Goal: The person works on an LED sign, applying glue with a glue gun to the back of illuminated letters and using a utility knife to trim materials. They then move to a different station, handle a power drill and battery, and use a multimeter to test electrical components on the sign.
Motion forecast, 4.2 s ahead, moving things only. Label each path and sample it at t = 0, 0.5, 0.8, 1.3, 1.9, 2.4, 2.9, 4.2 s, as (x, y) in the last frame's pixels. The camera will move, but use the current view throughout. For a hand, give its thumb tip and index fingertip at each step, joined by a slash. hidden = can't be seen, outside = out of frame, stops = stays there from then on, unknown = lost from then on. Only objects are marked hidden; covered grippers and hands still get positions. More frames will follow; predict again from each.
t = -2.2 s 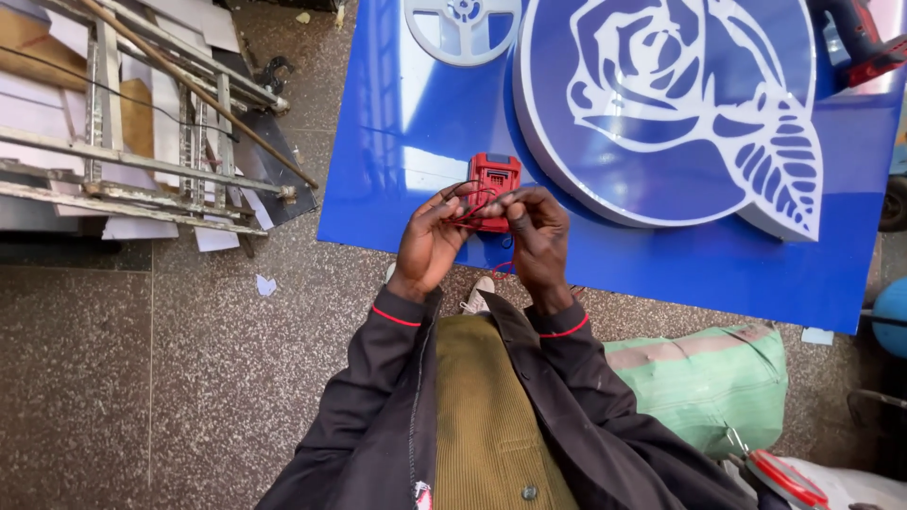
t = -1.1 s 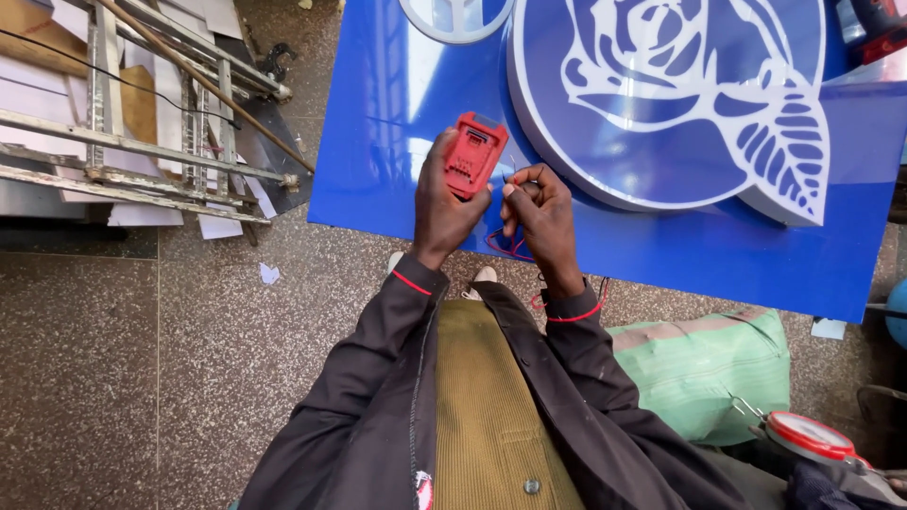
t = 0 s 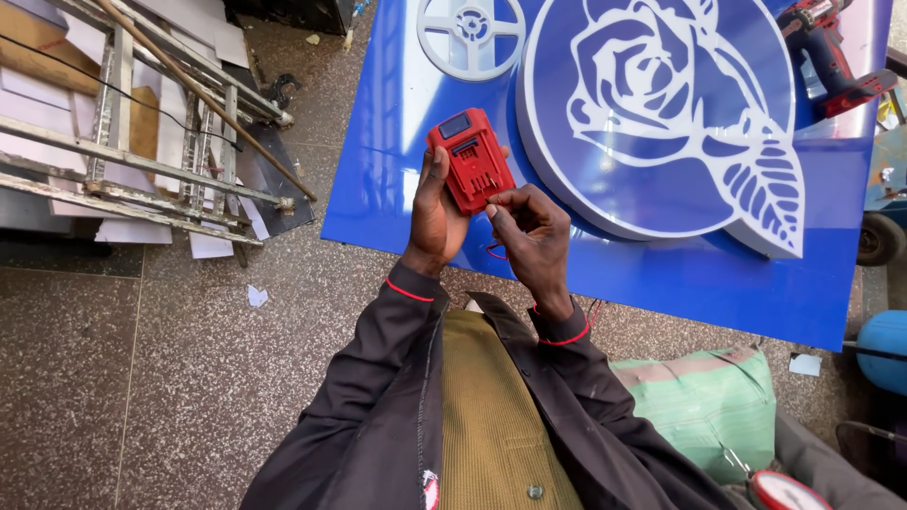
red drill battery: (471, 160) (470, 162) (476, 165) (464, 168) (476, 174) (489, 172) (523, 174) (491, 167)
red and black wire leads: (497, 244) (497, 243) (503, 250) (506, 255) (507, 257) (512, 259) (542, 267) (515, 255)
left hand: (442, 149)/(460, 126) (454, 152)/(457, 116) (462, 165)/(454, 121) (444, 162)/(441, 129) (456, 167)/(457, 137) (471, 166)/(469, 137) (505, 169)/(501, 138) (474, 165)/(471, 135)
right hand: (490, 206)/(492, 200) (488, 202)/(483, 196) (498, 204)/(490, 196) (488, 213)/(489, 194) (504, 210)/(507, 208) (522, 203)/(520, 201) (552, 208)/(554, 207) (528, 201)/(524, 195)

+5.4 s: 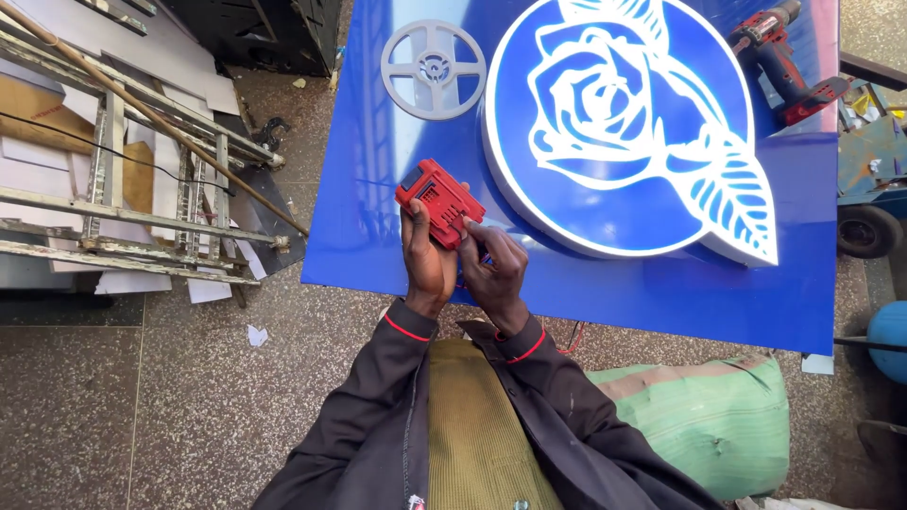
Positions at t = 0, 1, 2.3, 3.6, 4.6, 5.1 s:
red drill battery: (439, 203) (438, 203) (319, 123) outside hidden hidden
red and black wire leads: (469, 280) (464, 279) (353, 183) outside hidden hidden
left hand: (414, 202)/(412, 173) (434, 196)/(406, 178) (292, 157)/(310, 132) outside outside outside
right hand: (466, 230)/(463, 226) (458, 224)/(458, 213) (329, 135)/(355, 129) outside outside outside

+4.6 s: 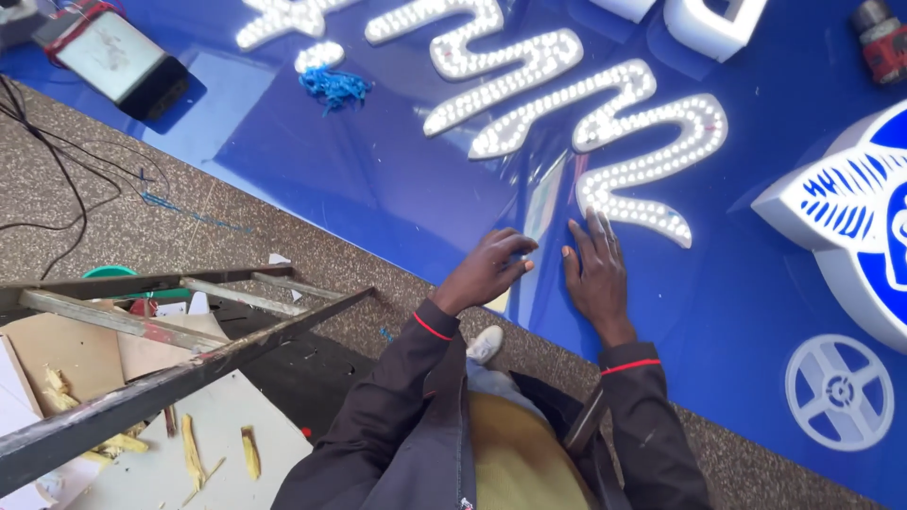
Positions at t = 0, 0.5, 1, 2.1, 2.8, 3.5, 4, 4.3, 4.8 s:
crumpled blue film scraps: (335, 88) (335, 88) (328, 67) (223, 13) (192, 2) (223, 42) (279, 54) (378, 109) (551, 252)
left hand: (533, 266)/(537, 249) (426, 149)/(424, 134) (312, 58)/(319, 46) (203, 6)/outside outside (212, 37)/outside (267, 44)/(266, 24) (393, 113)/(392, 82) (567, 250)/(582, 216)
right hand: (564, 248)/(569, 223) (474, 234)/(471, 210) (340, 82)/(335, 60) outside outside (220, 42)/(186, 10) (273, 50)/(268, 19) (385, 100)/(376, 84) (586, 261)/(575, 225)

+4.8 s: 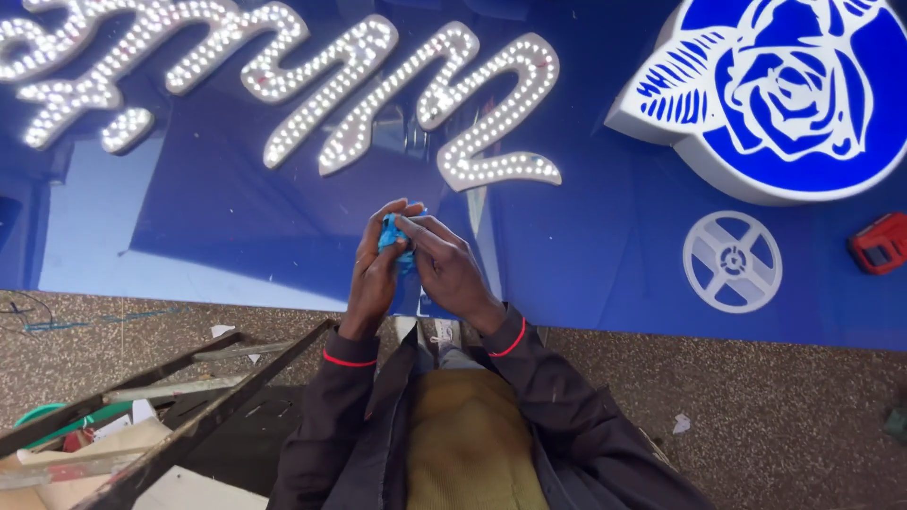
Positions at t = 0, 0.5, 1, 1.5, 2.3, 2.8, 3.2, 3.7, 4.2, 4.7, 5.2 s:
red drill battery: (880, 244) (880, 244) (880, 244) (880, 244) outside outside outside outside outside outside outside
crumpled blue film scraps: (395, 242) (386, 308) outside hidden hidden hidden hidden hidden hidden outside outside
left hand: (401, 238)/(402, 200) (364, 328)/(367, 306) outside (835, 374)/(849, 343) outside outside outside outside outside outside outside
right hand: (418, 242)/(386, 214) (400, 322)/(385, 297) (518, 484)/(500, 479) (819, 339)/(803, 323) outside outside outside outside outside outside outside

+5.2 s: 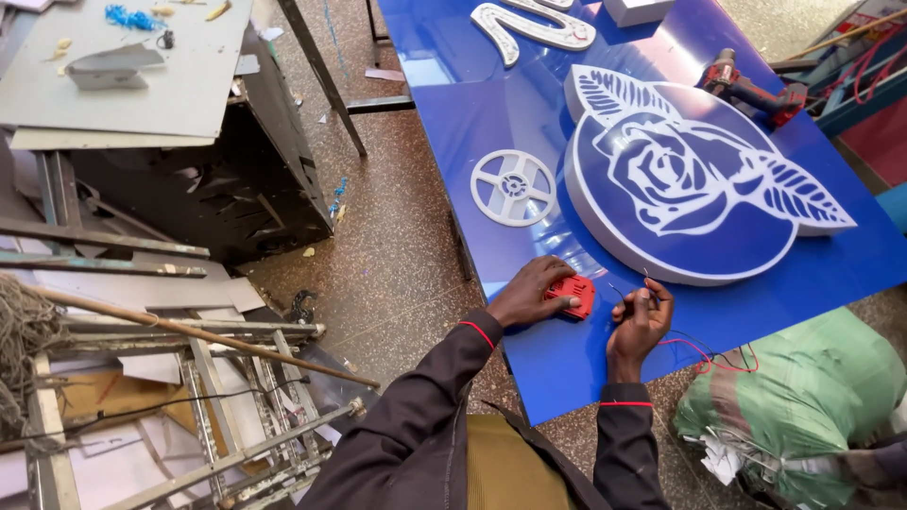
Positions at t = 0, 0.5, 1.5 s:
red and black wire leads: (652, 315) (668, 337) (653, 356)
left hand: (580, 304)/(574, 275) (652, 313)/(655, 317) (599, 306)/(598, 314)
right hand: (647, 287)/(650, 282) (664, 309)/(669, 304) (594, 324)/(596, 331)

